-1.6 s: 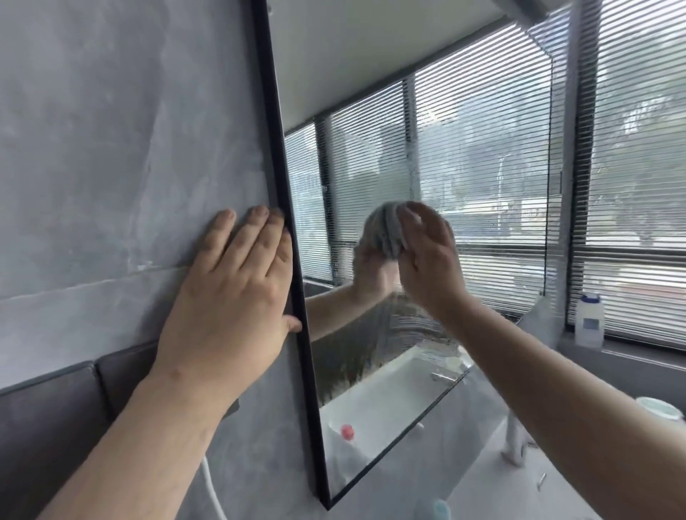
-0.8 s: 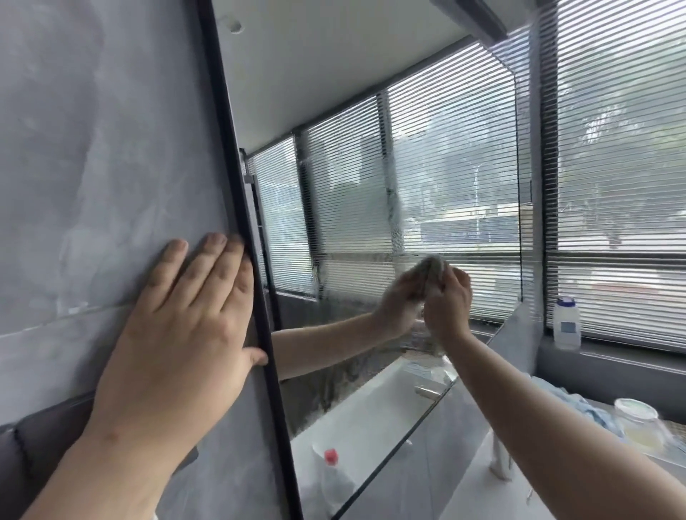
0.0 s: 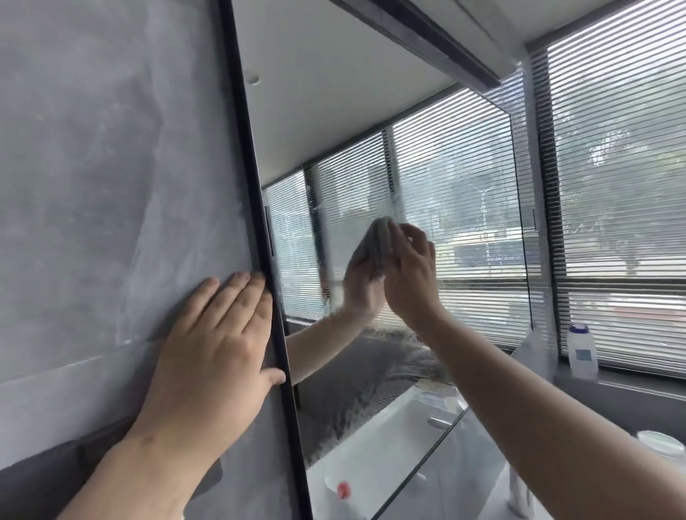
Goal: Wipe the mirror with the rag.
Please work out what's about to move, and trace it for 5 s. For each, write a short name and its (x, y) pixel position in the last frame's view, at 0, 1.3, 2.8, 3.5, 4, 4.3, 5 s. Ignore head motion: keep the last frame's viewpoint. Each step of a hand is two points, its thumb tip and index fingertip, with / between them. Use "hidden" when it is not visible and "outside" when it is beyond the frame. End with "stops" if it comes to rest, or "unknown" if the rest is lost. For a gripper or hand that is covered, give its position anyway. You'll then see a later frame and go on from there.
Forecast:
small gray rag: (385, 244) (381, 221) (283, 186) (267, 95) (289, 191) (256, 60) (395, 70)
left hand: (268, 400)/(252, 308) (277, 238)/(237, 103) (277, 244)/(238, 115) (260, 186)/(233, 54) (245, 151)/(215, 3) (251, 147)/(223, 7) (214, 136)/outside
right hand: (391, 241)/(384, 224) (381, 224)/(382, 202) (301, 204)/(277, 169) (273, 100)/(260, 62) (306, 210)/(278, 170) (256, 71)/(247, 24) (397, 46)/(386, 61)

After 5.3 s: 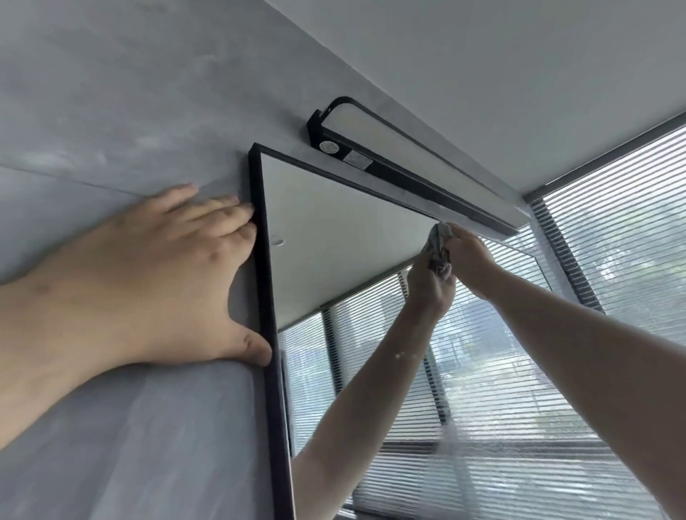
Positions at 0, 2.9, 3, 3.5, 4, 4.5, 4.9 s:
small gray rag: (443, 249) hidden (382, 280) (478, 324) (431, 369) (485, 384) (416, 408)

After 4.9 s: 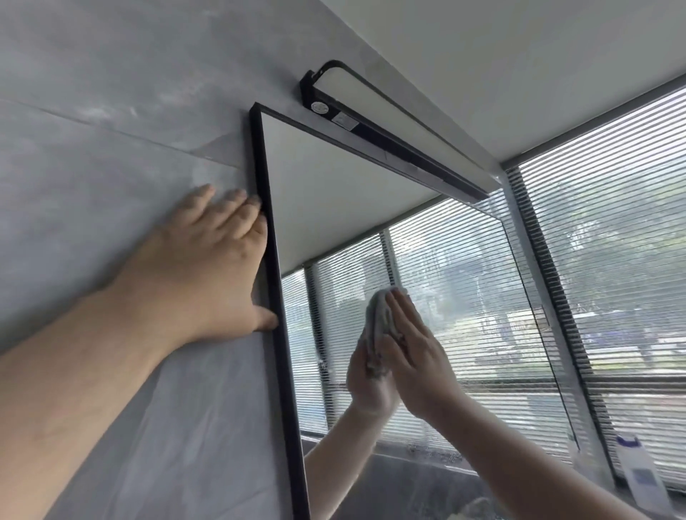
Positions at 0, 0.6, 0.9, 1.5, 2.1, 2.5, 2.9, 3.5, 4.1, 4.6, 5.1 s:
small gray rag: (383, 325) (427, 337) (330, 380) (313, 365) (289, 195) (352, 229) (290, 230) (348, 183) (313, 239) (428, 261) (373, 272)
left hand: (290, 311)/(270, 198) (292, 315)/(269, 205) (293, 314)/(270, 203) (292, 316)/(269, 206) (284, 280)/(262, 175) (290, 273)/(265, 163) (283, 256)/(261, 138) (282, 255)/(263, 140) (286, 257)/(265, 146) (293, 302)/(266, 174) (295, 304)/(268, 175)
right hand: (384, 335)/(383, 292) (428, 325)/(418, 325) (341, 409)/(324, 380) (320, 395)/(310, 353) (291, 200)/(287, 177) (350, 215)/(345, 201) (295, 240)/(285, 210) (351, 166)/(348, 151) (324, 239)/(314, 208) (430, 244)/(421, 251) (373, 268)/(371, 246)

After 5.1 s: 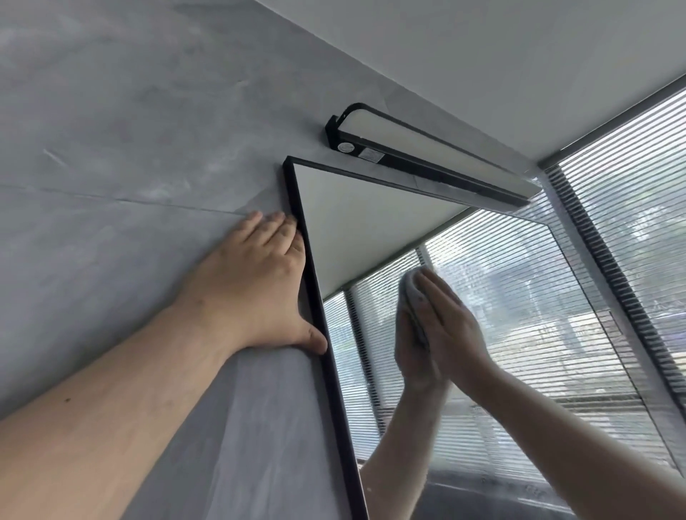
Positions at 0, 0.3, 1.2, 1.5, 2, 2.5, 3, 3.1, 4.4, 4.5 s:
small gray rag: (415, 300) (348, 331) (444, 352) (372, 427) (328, 284) (403, 490) (552, 452) (549, 448) (511, 396) (502, 391)
left hand: (340, 344)/(303, 219) (341, 345)/(302, 221) (350, 394)/(309, 248) (353, 398)/(308, 249) (351, 400)/(308, 249) (344, 403)/(305, 276) (360, 463)/(308, 316) (362, 459)/(313, 310) (367, 518)/(304, 396) (365, 514)/(304, 397)
right hand: (415, 296)/(410, 273) (363, 344)/(349, 310) (448, 360)/(442, 334) (393, 446)/(374, 399) (341, 306)/(333, 269) (423, 513)/(407, 459) (550, 437)/(536, 443) (544, 431)/(529, 433) (507, 399)/(493, 385) (491, 387)/(485, 366)

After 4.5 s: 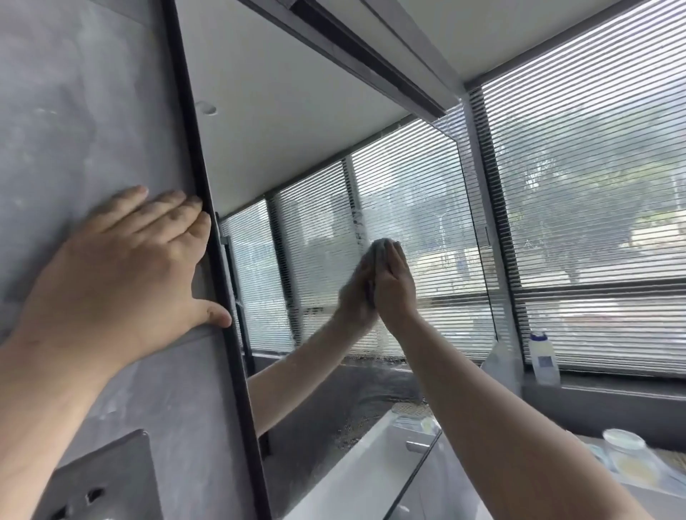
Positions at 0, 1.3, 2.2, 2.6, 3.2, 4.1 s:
small gray rag: (381, 262) (411, 370) (281, 373) (308, 457) (359, 435) (426, 421)
left hand: (232, 318)/(183, 236) (231, 396)/(190, 270) (235, 429)/(190, 288) (235, 422)/(195, 296) stops
right hand: (372, 257)/(372, 244) (411, 370)/(406, 353) (292, 401)/(285, 359) (322, 490)/(307, 440) (361, 459)/(364, 415) (430, 415)/(418, 418)

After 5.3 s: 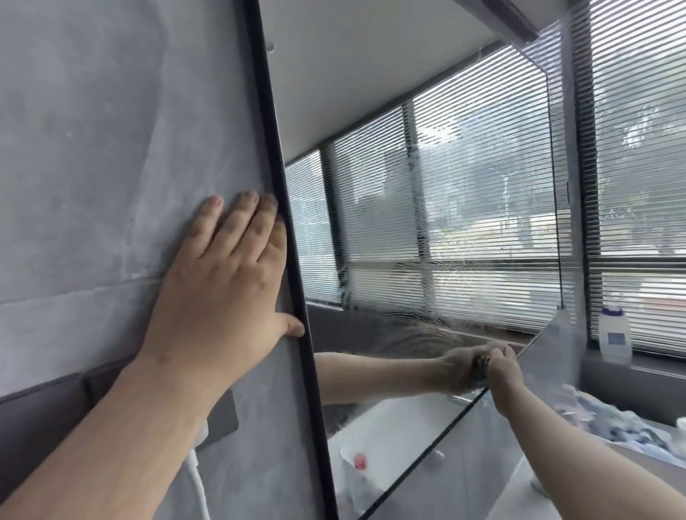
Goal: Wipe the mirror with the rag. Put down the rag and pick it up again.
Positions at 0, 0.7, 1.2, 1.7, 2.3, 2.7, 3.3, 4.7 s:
small gray rag: (488, 361) (364, 452) (336, 391) (350, 491) outside outside outside hidden
left hand: (295, 340)/(259, 227) (297, 334)/(262, 215) (298, 327)/(267, 221) (315, 343)/(289, 263) outside outside outside unknown
right hand: (493, 352)/(482, 345) (367, 488)/(366, 441) (346, 433)/(337, 383) outside/(340, 491) outside outside outside unknown

